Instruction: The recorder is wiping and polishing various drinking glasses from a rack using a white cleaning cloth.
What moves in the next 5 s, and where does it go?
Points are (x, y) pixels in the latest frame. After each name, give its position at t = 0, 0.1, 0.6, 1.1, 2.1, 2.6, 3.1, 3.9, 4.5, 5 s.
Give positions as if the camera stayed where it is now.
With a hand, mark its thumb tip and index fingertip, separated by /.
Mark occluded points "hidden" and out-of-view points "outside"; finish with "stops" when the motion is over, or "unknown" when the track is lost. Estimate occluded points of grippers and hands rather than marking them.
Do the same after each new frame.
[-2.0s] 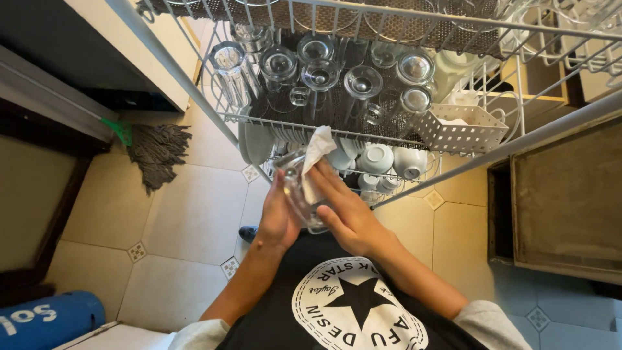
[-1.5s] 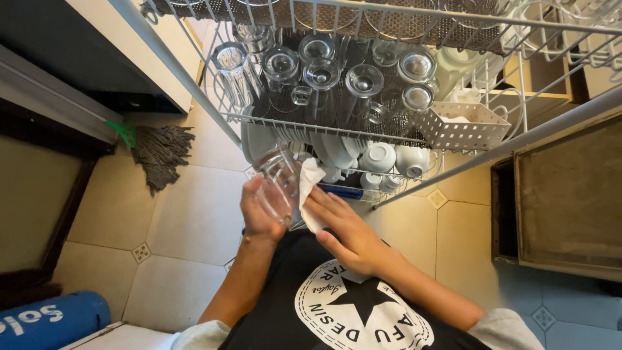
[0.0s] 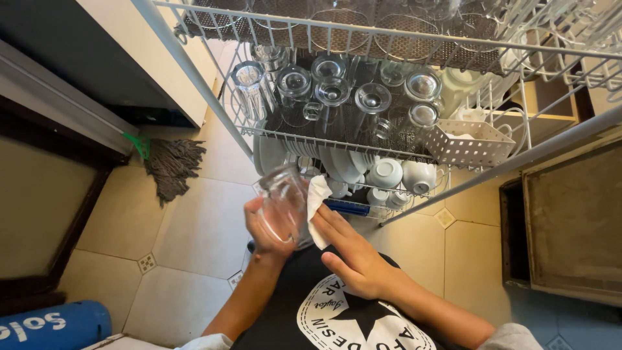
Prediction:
clear glass mug with handle: (287, 206) (294, 210) (301, 218) (285, 202) (287, 207) (300, 212) (312, 210) (300, 200) (320, 218) (291, 206)
white cleaning cloth: (317, 202) (315, 200) (312, 175) (319, 205) (319, 209) (317, 178) (322, 205) (323, 190) (334, 176) (318, 188)
left hand: (260, 197)/(290, 175) (269, 200)/(302, 179) (280, 204)/(306, 184) (255, 197)/(286, 169) (258, 203)/(287, 174) (270, 209)/(298, 181) (284, 197)/(314, 179) (288, 187)/(293, 177) (301, 208)/(317, 183) (263, 195)/(288, 180)
right hand: (325, 256)/(315, 214) (319, 255)/(311, 209) (313, 229)/(309, 184) (325, 260)/(317, 215) (321, 269)/(314, 222) (314, 233)/(313, 186) (316, 226)/(317, 198) (315, 246)/(323, 198) (326, 229)/(336, 179) (312, 264)/(317, 204)

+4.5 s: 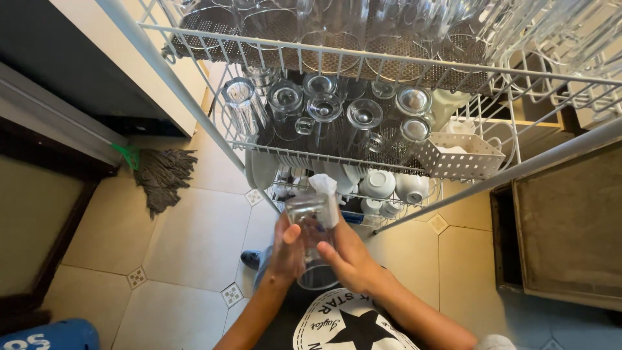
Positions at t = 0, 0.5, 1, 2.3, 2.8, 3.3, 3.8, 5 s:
clear glass mug with handle: (313, 236) (284, 224) (287, 217) (331, 189) (309, 186) (298, 189) (334, 179) (358, 164)
white cleaning cloth: (326, 194) (310, 206) (304, 203) (349, 190) (324, 184) (339, 204) (390, 179) (390, 168)
left hand: (293, 228)/(310, 201) (256, 213)/(281, 197) (264, 216)/(288, 210) (337, 206)/(322, 161) (308, 188)/(305, 166) (292, 194)/(290, 167) (340, 216)/(334, 164) (368, 184)/(353, 147)
right hand: (319, 248)/(328, 197) (306, 285)/(310, 222) (304, 262)/(305, 215) (340, 200)/(334, 182) (337, 212)/(333, 194) (345, 210)/(340, 200) (366, 186)/(374, 179) (384, 167)/(398, 169)

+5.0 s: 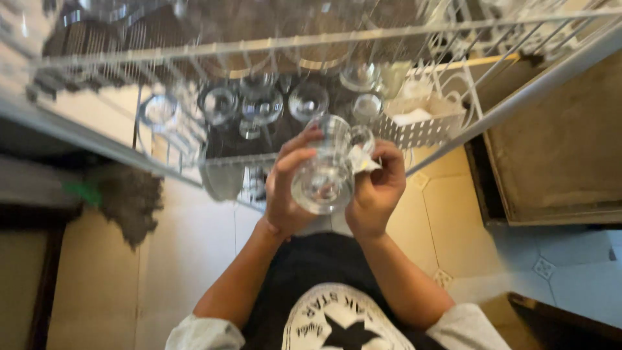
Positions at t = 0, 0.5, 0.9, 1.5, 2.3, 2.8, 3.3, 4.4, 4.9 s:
clear glass mug with handle: (325, 165) (327, 105) (318, 65) hidden hidden hidden (287, 55) stops
white cleaning cloth: (363, 158) (368, 110) (355, 40) hidden hidden hidden (277, 99) (278, 106) (286, 114)
clear glass mug with handle: (259, 84) (259, 84) (259, 84) hidden hidden hidden hidden (239, 59) (218, 98)
left hand: (341, 185)/(313, 151) (339, 121)/(328, 87) (324, 81)/(308, 49) (318, 62)/(303, 47) (308, 50)/(300, 51) (309, 48)/(302, 52) (298, 24)/(285, 25) (261, 63)/(229, 67) (244, 118)/(193, 93)
right hand: (355, 158)/(371, 158) (365, 105)/(375, 101) (353, 41)/(358, 35) (345, 39)/(349, 32) (328, 53)/(329, 45) (322, 37)/(330, 38) (282, 88)/(281, 78) (283, 92)/(284, 82) (288, 96)/(291, 91)

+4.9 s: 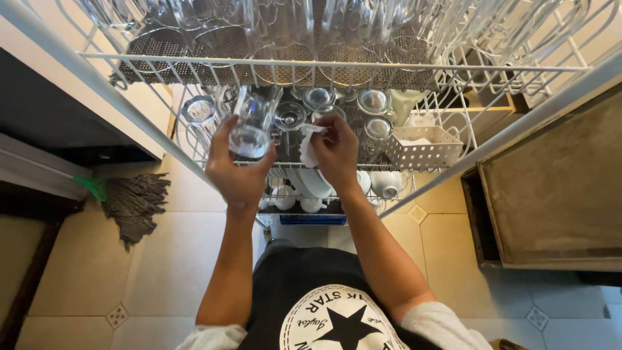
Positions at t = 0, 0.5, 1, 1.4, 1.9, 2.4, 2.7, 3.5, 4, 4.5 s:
white cleaning cloth: (308, 144) (310, 147) (304, 203) (314, 203) (299, 220) (285, 209) (281, 202) (243, 216) (254, 210) (250, 196)
clear glass mug with handle: (253, 122) (254, 180) (257, 202) (262, 206) (269, 199) (276, 189) (265, 187) (230, 201) (221, 182) (244, 172)
left hand: (273, 143)/(233, 116) (234, 199)/(222, 164) (228, 210)/(236, 180) (232, 213)/(242, 183) (228, 209)/(242, 174) (239, 193)/(250, 175) (235, 191)/(249, 182) (211, 194)/(243, 185) (198, 179)/(237, 165) (216, 172)/(253, 151)
right hand: (313, 128)/(316, 124) (320, 138)/(328, 134) (311, 201)/(319, 200) (334, 197)/(325, 190) (319, 228)/(298, 216) (289, 229)/(283, 211) (302, 219)/(293, 213) (257, 220)/(248, 216) (275, 214)/(264, 214) (269, 228)/(261, 197)

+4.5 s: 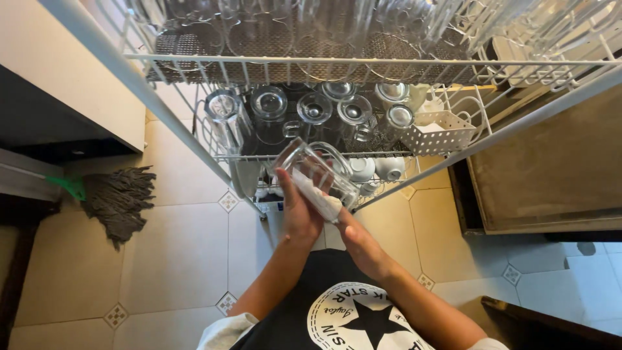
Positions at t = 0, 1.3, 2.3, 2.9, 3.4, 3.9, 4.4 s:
white cleaning cloth: (318, 197) (321, 192) (342, 197) (327, 203) (334, 203) (322, 198) (323, 191)
clear glass mug with handle: (317, 175) (325, 172) (318, 180) (315, 183) (339, 194) (325, 183) (318, 183)
left hand: (275, 174)/(302, 150) (283, 181)/(306, 149) (266, 184)/(299, 155) (265, 189)/(300, 154) (310, 204)/(308, 153) (287, 193)/(295, 154) (272, 188)/(305, 166)
right hand: (350, 228)/(320, 196) (345, 259)/(323, 194) (409, 220)/(346, 184) (392, 235)/(342, 212) (378, 245)/(339, 208) (353, 261)/(327, 206) (329, 246)/(328, 200)

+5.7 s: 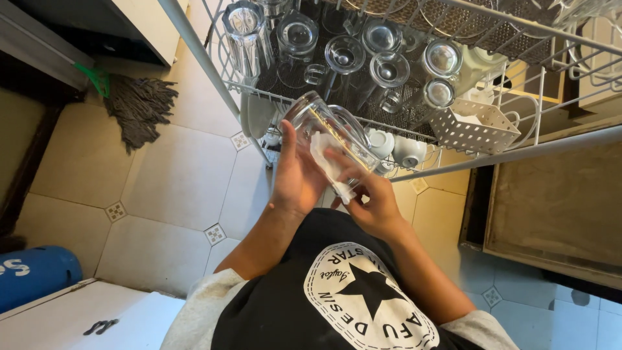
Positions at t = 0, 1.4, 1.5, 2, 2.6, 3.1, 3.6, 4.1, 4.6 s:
white cleaning cloth: (329, 165) (341, 171) (340, 171) (341, 171) (341, 170) (321, 159) (325, 157) (333, 172) (346, 159)
left hand: (278, 126)/(326, 113) (281, 125)/(332, 117) (281, 126)/(329, 117) (288, 135)/(315, 101) (284, 130)/(326, 110) (287, 135)/(312, 110) (289, 133)/(310, 106) (285, 136)/(298, 99) (286, 140)/(306, 95)
right hand: (343, 195)/(341, 179) (360, 185)/(335, 168) (360, 186)/(333, 165) (373, 189)/(331, 183) (359, 201)/(331, 173) (339, 190)/(312, 152) (322, 212)/(314, 150) (356, 219)/(320, 174) (355, 176)/(335, 150)

